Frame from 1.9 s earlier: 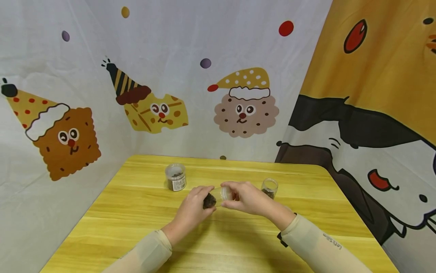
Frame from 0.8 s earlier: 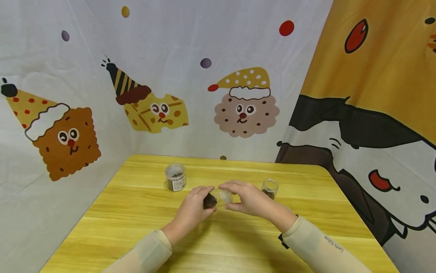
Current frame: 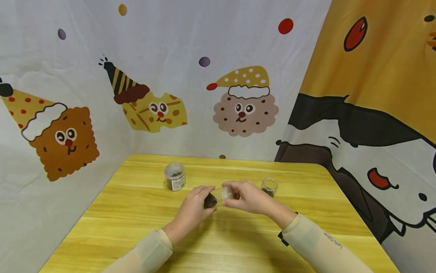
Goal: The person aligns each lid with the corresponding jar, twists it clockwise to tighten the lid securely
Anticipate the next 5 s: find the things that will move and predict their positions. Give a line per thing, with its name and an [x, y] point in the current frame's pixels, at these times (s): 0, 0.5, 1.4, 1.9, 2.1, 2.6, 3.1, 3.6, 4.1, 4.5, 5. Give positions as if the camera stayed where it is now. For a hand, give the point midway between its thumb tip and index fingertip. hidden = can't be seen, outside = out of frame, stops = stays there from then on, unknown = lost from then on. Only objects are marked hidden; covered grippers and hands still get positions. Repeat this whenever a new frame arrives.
clear glass jar of dark tea leaves: [215, 198] [215, 195] [218, 191] [207, 180] stops
translucent round plastic lid: [228, 193] [227, 190] [226, 184] [208, 172] [207, 169] [205, 168] stops
left hand: [216, 199] [216, 196] [219, 192] [211, 181] [211, 178] [209, 178] [209, 178] [204, 181] [209, 190] [242, 194] [269, 192]
right hand: [222, 196] [223, 191] [226, 185] [245, 201] [249, 203] [250, 204] [250, 205] [249, 206] [256, 211] [279, 211] [280, 209]

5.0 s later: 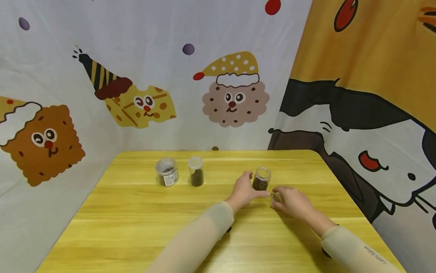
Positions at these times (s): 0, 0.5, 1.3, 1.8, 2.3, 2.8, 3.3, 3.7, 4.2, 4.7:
clear glass jar of dark tea leaves: [261, 180] [260, 179] [223, 178] [209, 173] [210, 169] [212, 170] [212, 171] [212, 171] [212, 173] [212, 175]
translucent round plastic lid: [277, 198] [276, 195] [243, 169] [220, 165] [221, 163] [222, 165] [222, 166] [223, 167] stops
left hand: [262, 183] [265, 185] [225, 181] [209, 174] [211, 170] [213, 170] [213, 172] stops
right hand: [274, 198] [273, 195] [241, 167] [220, 162] [218, 163] [219, 167] [221, 167] [221, 168] [220, 169] [219, 171]

